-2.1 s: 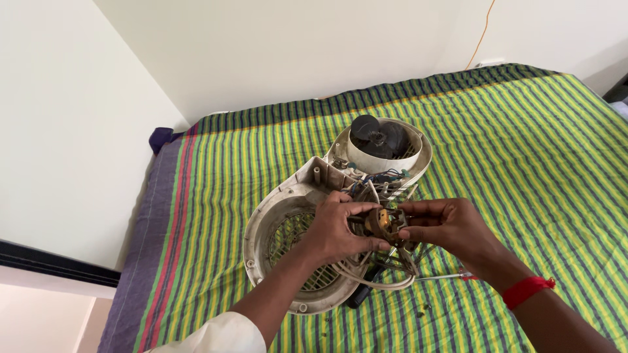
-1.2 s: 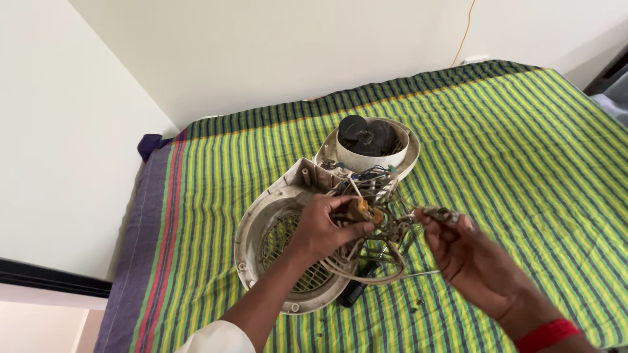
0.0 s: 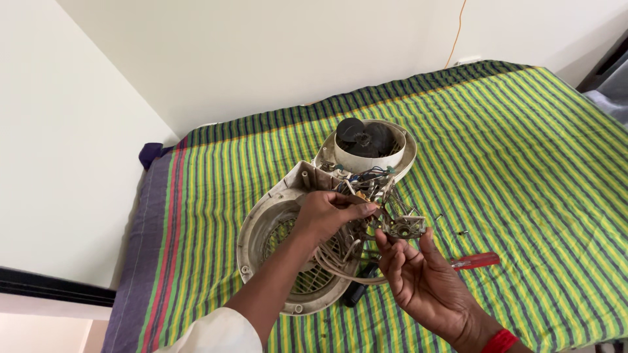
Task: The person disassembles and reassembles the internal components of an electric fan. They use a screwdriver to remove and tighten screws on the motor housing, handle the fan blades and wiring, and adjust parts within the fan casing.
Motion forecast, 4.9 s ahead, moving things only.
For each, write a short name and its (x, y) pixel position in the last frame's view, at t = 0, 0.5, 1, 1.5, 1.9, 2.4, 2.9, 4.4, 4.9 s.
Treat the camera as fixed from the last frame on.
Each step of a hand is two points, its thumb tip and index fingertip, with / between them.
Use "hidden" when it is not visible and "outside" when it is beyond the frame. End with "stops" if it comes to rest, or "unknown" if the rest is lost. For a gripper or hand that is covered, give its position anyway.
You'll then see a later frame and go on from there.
small fan motor with copper coils: (361, 203) (364, 206) (363, 206) (356, 217) (358, 221) (365, 224) stops
metal motor end bracket: (405, 227) (414, 228) (413, 228) (424, 222) (425, 223) (402, 214) (384, 224) stops
left hand: (373, 210)/(360, 211) (368, 199)/(357, 210) (369, 198)/(358, 205) (358, 238)/(347, 205) (362, 245)/(350, 207) (369, 253)/(356, 208) (367, 258)/(363, 211) (373, 262)/(365, 211) (375, 256)/(368, 210)
right hand: (427, 228)/(381, 234) (438, 230)/(408, 235) (438, 229)/(408, 236) (445, 225)/(420, 227) (445, 227)/(429, 235) (408, 227)/(405, 201) (391, 242)/(390, 209) (388, 246)/(382, 211) (385, 243)/(382, 213)

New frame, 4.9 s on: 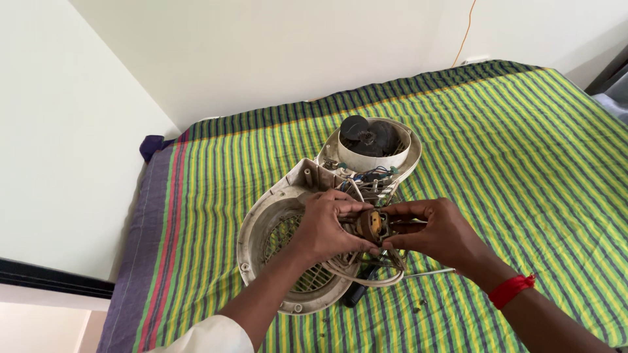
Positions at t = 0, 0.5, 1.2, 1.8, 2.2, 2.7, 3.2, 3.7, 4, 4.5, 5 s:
small fan motor with copper coils: (371, 225) (372, 224) (372, 222) (372, 222) (372, 222) (373, 224) (372, 219) (371, 212) (374, 210) (383, 212) (389, 213)
left hand: (376, 256)/(370, 209) (380, 253)/(370, 208) (381, 248)/(370, 206) (380, 252)/(372, 208) (382, 253)/(374, 210) (380, 255)/(372, 210) (380, 249)/(369, 208) (383, 238)/(371, 205) (394, 233)/(372, 203) (379, 223)/(370, 189) (365, 213)/(373, 169)
right hand: (387, 243)/(385, 213) (388, 245)/(385, 211) (383, 245)/(384, 203) (389, 240)/(385, 209) (389, 241)/(385, 210) (385, 244)/(384, 209) (385, 238)/(386, 195) (386, 234)/(385, 209) (396, 238)/(393, 209) (387, 227)/(392, 213) (382, 226)/(397, 219)

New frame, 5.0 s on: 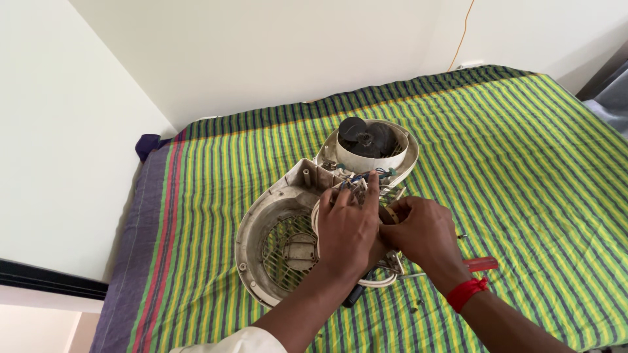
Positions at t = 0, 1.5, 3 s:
small fan motor with copper coils: (387, 214) (378, 203) (370, 207)
left hand: (363, 213)/(372, 170) (380, 221)/(364, 188) (365, 215)/(359, 202)
right hand: (379, 226)/(394, 220) (390, 208)/(384, 179) (401, 195)/(387, 186)

